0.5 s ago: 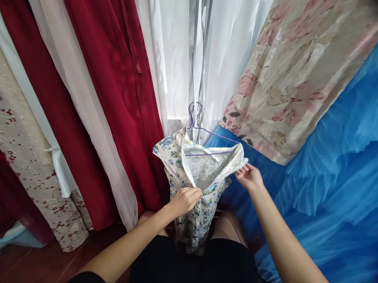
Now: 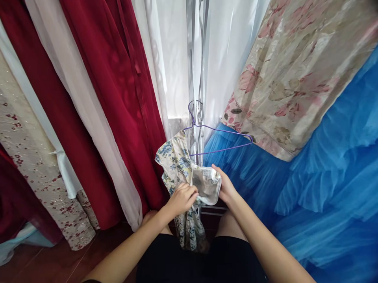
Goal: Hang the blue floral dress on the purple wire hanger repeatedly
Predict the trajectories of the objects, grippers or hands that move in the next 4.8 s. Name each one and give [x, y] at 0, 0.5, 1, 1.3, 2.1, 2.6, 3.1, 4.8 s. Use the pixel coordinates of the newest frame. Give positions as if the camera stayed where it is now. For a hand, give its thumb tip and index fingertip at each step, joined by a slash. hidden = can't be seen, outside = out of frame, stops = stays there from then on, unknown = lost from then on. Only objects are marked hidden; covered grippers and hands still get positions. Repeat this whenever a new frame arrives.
blue floral dress: [190, 189] [192, 201] [196, 213] [199, 234] [173, 230] [187, 224] [191, 191] [197, 187]
left hand: [196, 193]/[196, 194] [163, 166]/[159, 160] [169, 188]/[167, 184] [191, 184]/[200, 208] [182, 197]/[192, 186] [155, 196]/[150, 203] [152, 155]/[156, 157] [161, 139]/[160, 142]
right hand: [211, 166]/[211, 172] [204, 182]/[215, 183] [219, 178]/[224, 176] [189, 205]/[191, 201] [200, 200]/[197, 218] [221, 206]/[224, 206] [208, 157]/[208, 146] [232, 147]/[222, 147]

